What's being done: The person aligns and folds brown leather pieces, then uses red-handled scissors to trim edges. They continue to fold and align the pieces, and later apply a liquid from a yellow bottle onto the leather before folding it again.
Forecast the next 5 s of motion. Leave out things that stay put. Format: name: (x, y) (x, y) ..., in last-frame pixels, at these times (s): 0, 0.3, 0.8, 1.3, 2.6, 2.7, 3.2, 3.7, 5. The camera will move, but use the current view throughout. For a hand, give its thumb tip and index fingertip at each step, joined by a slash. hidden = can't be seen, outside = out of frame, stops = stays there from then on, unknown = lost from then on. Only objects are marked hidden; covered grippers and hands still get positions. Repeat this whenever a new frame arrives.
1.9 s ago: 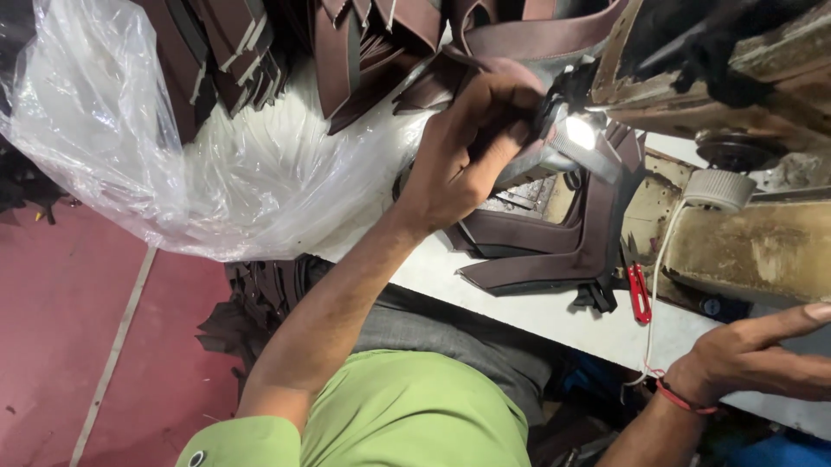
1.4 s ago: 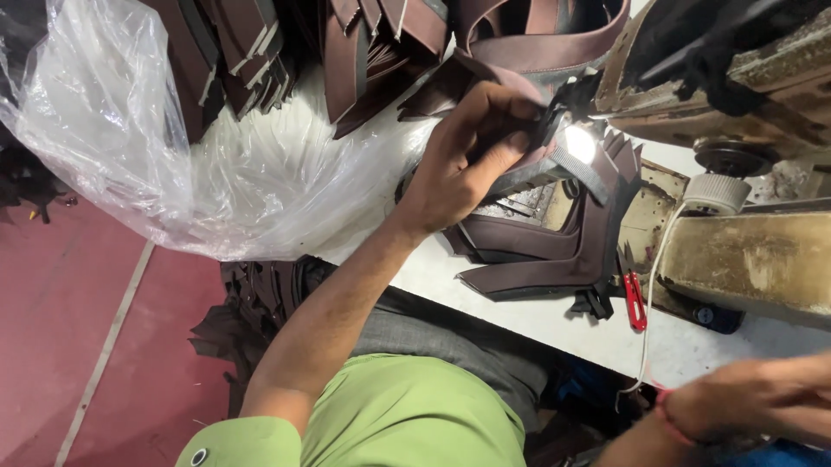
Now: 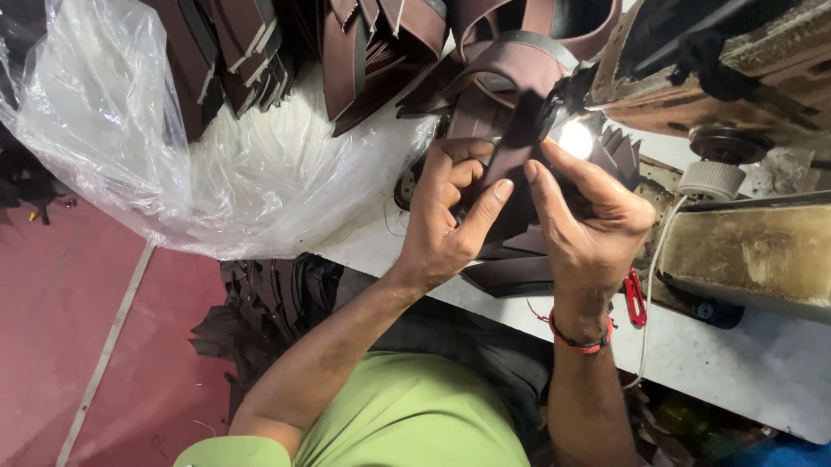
brown leather piece with dark trim: (526, 104) (535, 86) (555, 67) (569, 49) (577, 24) (582, 30) (577, 34) stops
brown leather piece with dark trim: (519, 274) (519, 274) (519, 274) (519, 274) (519, 274) (519, 274) (519, 274) (594, 257) (512, 219)
left hand: (504, 188)/(486, 146) (505, 193)/(489, 157) (505, 167)/(493, 143) (515, 123)/(514, 102) (584, 39)/outside (570, 32)/outside (520, 220)/(528, 220) (551, 275)/(587, 240) (519, 170)/(517, 127)
right hand: (533, 169)/(550, 141) (534, 167)/(550, 139) (534, 169)/(549, 141) (523, 204)/(541, 164) (761, 192)/(741, 231) (752, 156)/(742, 247) (685, 182)/(753, 183) (671, 187)/(653, 220) (529, 188)/(551, 152)

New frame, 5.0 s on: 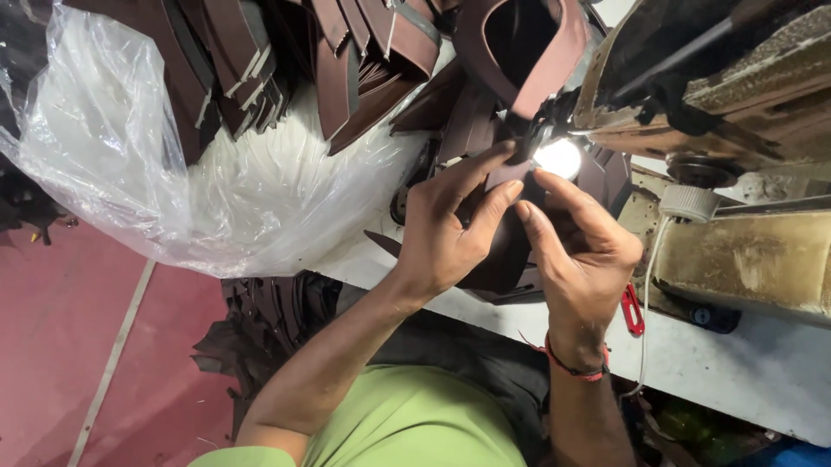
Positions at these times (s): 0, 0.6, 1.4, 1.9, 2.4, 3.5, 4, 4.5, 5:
brown leather piece with dark trim: (504, 240) (504, 207) (501, 192) (500, 167) (503, 147) (516, 102) (512, 114) (515, 108) (501, 122)
left hand: (512, 187)/(509, 145) (505, 225)/(499, 182) (489, 229)/(489, 191) (495, 197)/(502, 158) (507, 160)/(517, 122) (513, 136)/(518, 124) (511, 161)/(514, 143) (516, 154)/(513, 137) (515, 157)/(506, 137)
right hand: (523, 204)/(543, 169) (527, 183)/(541, 153) (527, 183)/(539, 154) (520, 189)/(537, 157) (517, 203)/(525, 178) (830, 357)/(814, 365) (811, 327)/outside (704, 282)/(708, 253) (526, 193)/(540, 161)

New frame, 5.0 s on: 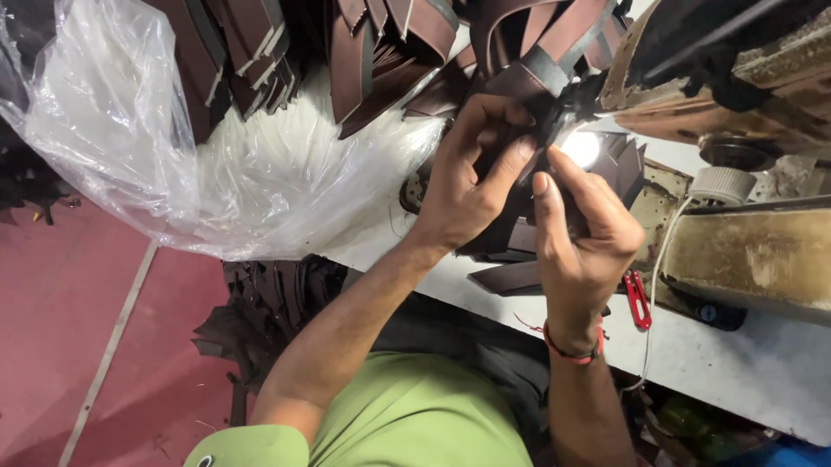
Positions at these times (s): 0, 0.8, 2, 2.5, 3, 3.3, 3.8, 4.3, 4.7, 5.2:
brown leather piece with dark trim: (522, 104) (530, 121) (577, 58) (623, 26) (609, 39) (609, 39) (609, 39) hidden hidden hidden
brown leather piece with dark trim: (517, 276) (517, 276) (517, 276) (585, 266) (551, 231) (523, 230) (526, 208) (517, 205) (521, 192) (528, 161)
left hand: (529, 145)/(521, 123) (513, 206)/(495, 157) (529, 138)/(517, 119) (596, 38)/outside (540, 237)/(533, 215) (519, 191)/(518, 152) (522, 170)/(525, 130) (497, 247)/(498, 202) (499, 219)/(501, 182) (517, 184)/(519, 148)
right hand: (539, 181)/(555, 149) (537, 174)/(553, 146) (590, 209)/(605, 186) (594, 217)/(614, 201) (530, 268)/(564, 242) (534, 215)/(563, 177) (542, 181)/(559, 148) (546, 174)/(559, 146) (544, 176)/(557, 148) (521, 215)/(548, 171)

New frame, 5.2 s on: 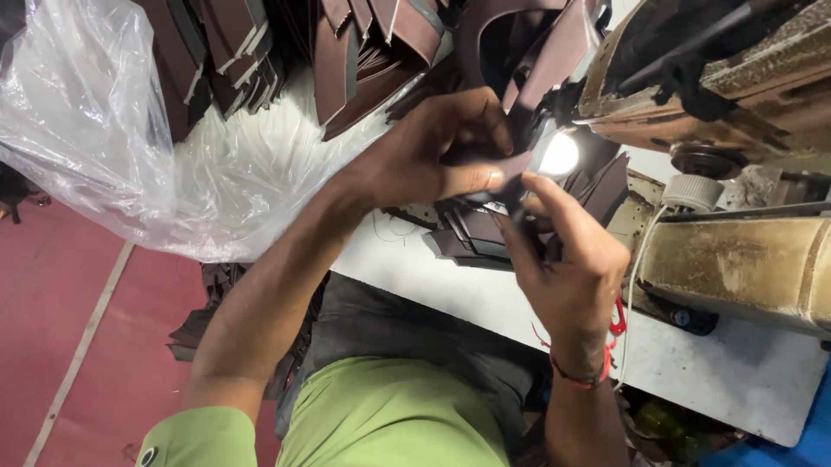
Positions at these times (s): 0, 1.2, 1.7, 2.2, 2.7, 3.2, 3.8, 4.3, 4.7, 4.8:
brown leather piece with dark trim: (509, 163) (488, 89) (517, 80) (522, 76) (504, 95) (512, 107) (521, 92) (535, 75) (534, 65) (534, 65)
left hand: (500, 186)/(502, 151) (509, 142)/(504, 118) (502, 148)/(512, 121) (510, 140)/(514, 118) (511, 145)/(508, 119) (497, 198)/(482, 145) (489, 190)/(477, 157) (506, 157)/(500, 140) (499, 169)/(479, 138) (501, 194)/(478, 155)

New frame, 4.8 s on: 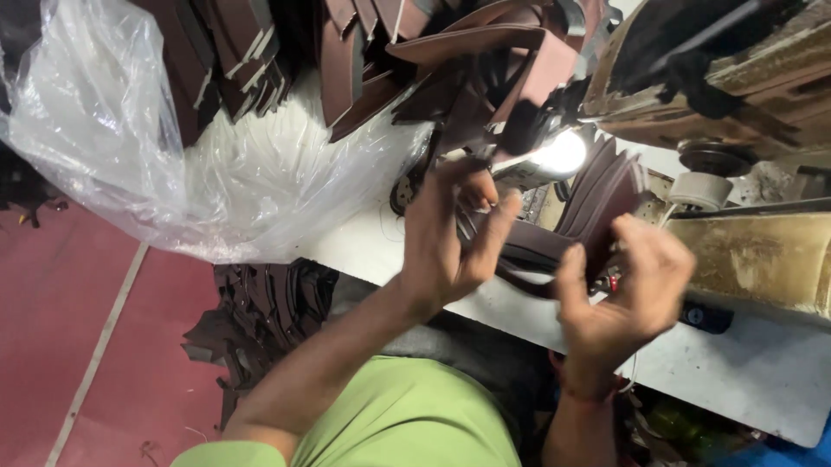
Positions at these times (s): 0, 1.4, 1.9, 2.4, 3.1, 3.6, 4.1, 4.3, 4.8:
brown leather piece with dark trim: (584, 240) (501, 216) (505, 192) (508, 169) (525, 126) (489, 87) (528, 87) (523, 97) (524, 94)
left hand: (511, 196)/(488, 156) (490, 259)/(490, 204) (489, 230)/(490, 183) (500, 197)/(504, 160) (513, 142)/(525, 101) (520, 149)/(510, 124) (523, 141)/(523, 116) (515, 152)/(516, 130) (523, 142)/(522, 124)
right hand: (583, 241)/(625, 217) (536, 179)/(551, 152) (534, 180)/(547, 155) (502, 222)/(538, 167) (535, 182)/(541, 164) (784, 308)/(812, 310) (803, 328)/outside (799, 332)/outside (673, 263)/(681, 235)

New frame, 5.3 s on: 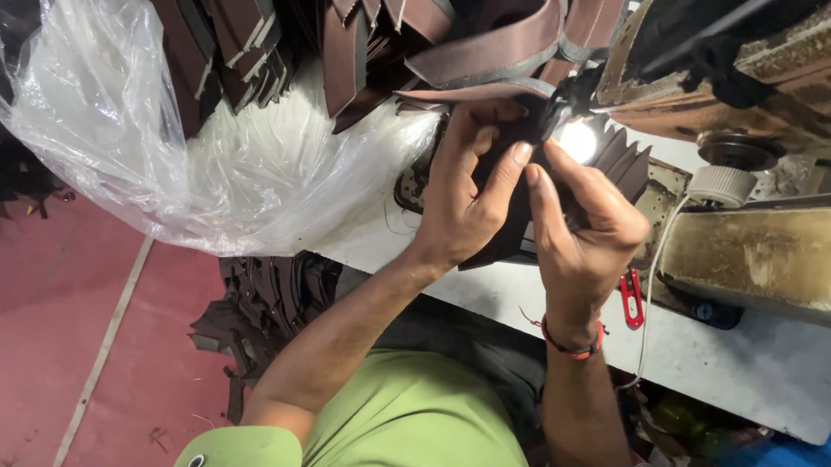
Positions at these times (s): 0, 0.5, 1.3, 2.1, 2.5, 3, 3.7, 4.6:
brown leather piece with dark trim: (513, 110) (517, 135) (520, 117) (542, 87) (555, 64) (555, 64) (555, 64) hidden
brown leather piece with dark trim: hidden hidden (577, 243) (543, 249) (515, 234) (494, 227) (508, 196) (519, 157)
left hand: (522, 148)/(515, 121) (497, 203)/(481, 160) (499, 180)/(489, 145) (505, 148)/(501, 122) (509, 167)/(503, 146) (512, 137)/(517, 122) (490, 241)/(493, 192) (509, 172)/(515, 133)
right hand: (534, 169)/(555, 139) (532, 164)/(548, 140) (598, 198)/(626, 181) (528, 264)/(562, 228) (495, 232)/(527, 184) (519, 189)/(550, 146) (534, 172)/(552, 144) (511, 209)/(537, 171)

